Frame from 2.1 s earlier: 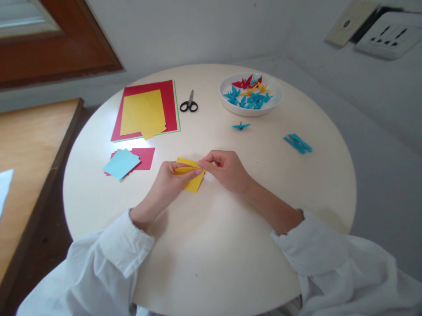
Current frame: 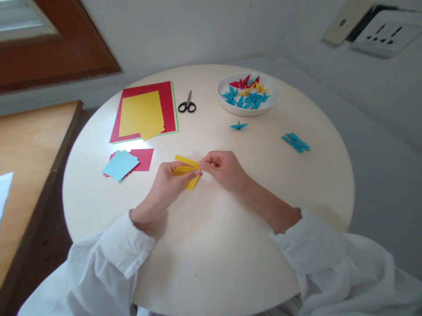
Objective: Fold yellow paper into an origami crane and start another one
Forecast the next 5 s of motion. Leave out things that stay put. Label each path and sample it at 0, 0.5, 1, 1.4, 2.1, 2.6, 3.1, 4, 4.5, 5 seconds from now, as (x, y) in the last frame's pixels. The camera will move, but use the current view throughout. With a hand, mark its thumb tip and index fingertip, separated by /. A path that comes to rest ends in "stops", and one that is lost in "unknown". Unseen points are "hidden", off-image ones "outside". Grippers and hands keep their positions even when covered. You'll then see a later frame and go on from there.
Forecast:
yellow origami paper: (189, 176) (189, 176) (189, 175) (190, 178) (190, 179) (191, 178) (191, 178) (187, 171) (179, 165) (175, 166)
narrow yellow paper strip: (187, 161) (187, 160) (186, 160) (186, 161) (186, 160) (187, 158) (188, 158) (228, 121) (308, 132) (302, 135)
left hand: (205, 172)/(201, 177) (206, 171)/(201, 177) (204, 170)/(200, 177) (205, 172)/(202, 175) (204, 170)/(202, 174) (203, 170)/(200, 174) (204, 170)/(200, 173) (195, 158)/(194, 155) (188, 154)/(182, 143) (185, 154)/(180, 141)
right hand: (198, 163)/(201, 171) (197, 163)/(200, 170) (197, 162)/(196, 168) (197, 163)/(199, 167) (196, 163)/(201, 169) (196, 163)/(200, 169) (196, 162)/(200, 168) (241, 125)/(239, 128) (317, 132)/(318, 138) (311, 140)/(306, 145)

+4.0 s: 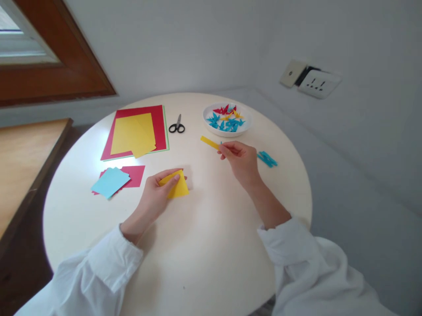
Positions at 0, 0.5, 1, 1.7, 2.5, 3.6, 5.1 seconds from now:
yellow origami paper: (176, 185) (169, 180) (166, 181) (170, 180) (183, 179) (192, 178) (189, 178)
narrow yellow paper strip: (211, 143) (275, 151) (271, 153) hidden hidden hidden hidden
left hand: (183, 174)/(182, 171) (177, 170)/(172, 160) (175, 170)/(170, 159) (171, 171)/(168, 157) (176, 176)/(176, 161) (185, 183)/(188, 180) (182, 182)/(181, 189)
right hand: (220, 147)/(220, 148) (281, 151)/(282, 156) (278, 157)/(276, 162) (287, 142)/(281, 149) (192, 175)/(188, 173) (201, 179)/(196, 182) (191, 174)/(196, 178)

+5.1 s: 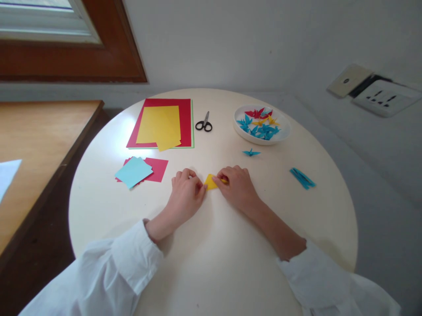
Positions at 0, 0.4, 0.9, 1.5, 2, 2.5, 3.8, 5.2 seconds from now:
left hand: (203, 185)/(201, 192) (203, 185)/(201, 193) (202, 184)/(201, 193) (202, 184)/(200, 189) (200, 186)/(209, 175) stops
right hand: (214, 177)/(218, 183) (213, 176)/(218, 183) (213, 176)/(217, 182) (213, 176)/(217, 182) (213, 176)/(217, 180) (231, 174)/(227, 172) (212, 200)/(208, 189) (220, 188)/(221, 183)

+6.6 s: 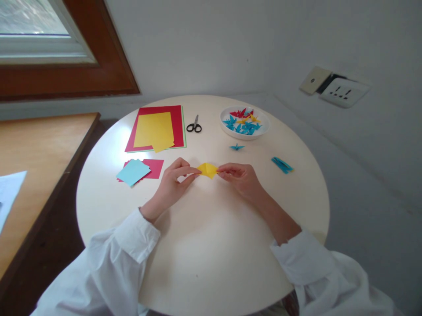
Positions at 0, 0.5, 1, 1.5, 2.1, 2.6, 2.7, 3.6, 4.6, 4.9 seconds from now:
right hand: (218, 174)/(217, 173) (215, 174)/(219, 174) (209, 179)/(215, 177) (206, 179)/(213, 170) (204, 177)/(210, 167) (205, 178)/(208, 166) (206, 179)/(207, 168) (206, 181)/(205, 166) (205, 174)/(212, 172) (205, 173)/(214, 169)

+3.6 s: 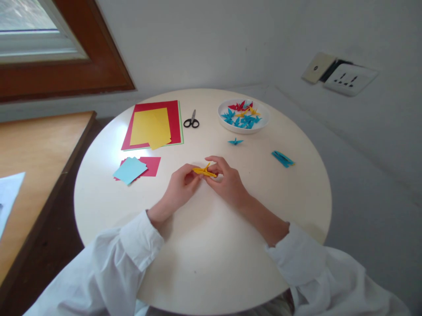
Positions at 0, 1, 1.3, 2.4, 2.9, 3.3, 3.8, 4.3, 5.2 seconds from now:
yellow origami paper: (205, 171) (200, 166) (201, 164) (204, 165) (204, 166) (204, 165) (205, 165) (205, 166) (208, 170)
left hand: (200, 176)/(203, 174) (204, 173)/(201, 171) (203, 169)/(199, 165) (204, 170)/(204, 169) (207, 171)/(205, 174) (206, 171)/(205, 175) (205, 173)/(205, 176) (206, 174)/(206, 176) (208, 177)/(207, 182)
right hand: (205, 177)/(204, 161) (203, 170)/(211, 167) (204, 169)/(213, 165) (204, 170)/(204, 166) (205, 170)/(206, 170) (205, 169)/(207, 171) (206, 168)/(208, 171) (206, 169)/(209, 172) (202, 175)/(207, 175)

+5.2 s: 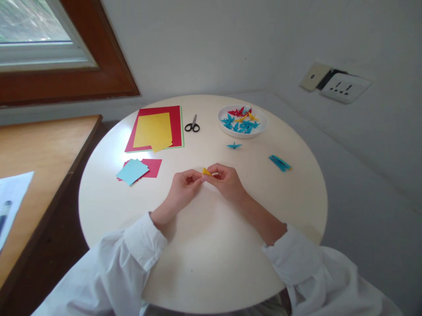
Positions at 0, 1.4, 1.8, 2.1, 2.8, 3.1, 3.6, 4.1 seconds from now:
yellow origami paper: (206, 172) (201, 128) (192, 104) (190, 105) (194, 100) (196, 97) (191, 86) hidden
left hand: (207, 178)/(206, 184) (199, 121)/(199, 129) (198, 99)/(194, 118) (195, 108)/(196, 125) (187, 105)/(187, 122) (188, 96)/(191, 106) (183, 89)/(184, 103) (181, 86)/(185, 95)
right hand: (200, 176)/(206, 177) (203, 116)/(204, 120) (199, 90)/(196, 96) (194, 98)/(192, 102) (197, 85)/(195, 95) (199, 83)/(196, 96) (191, 91)/(190, 92) (189, 97)/(187, 101)

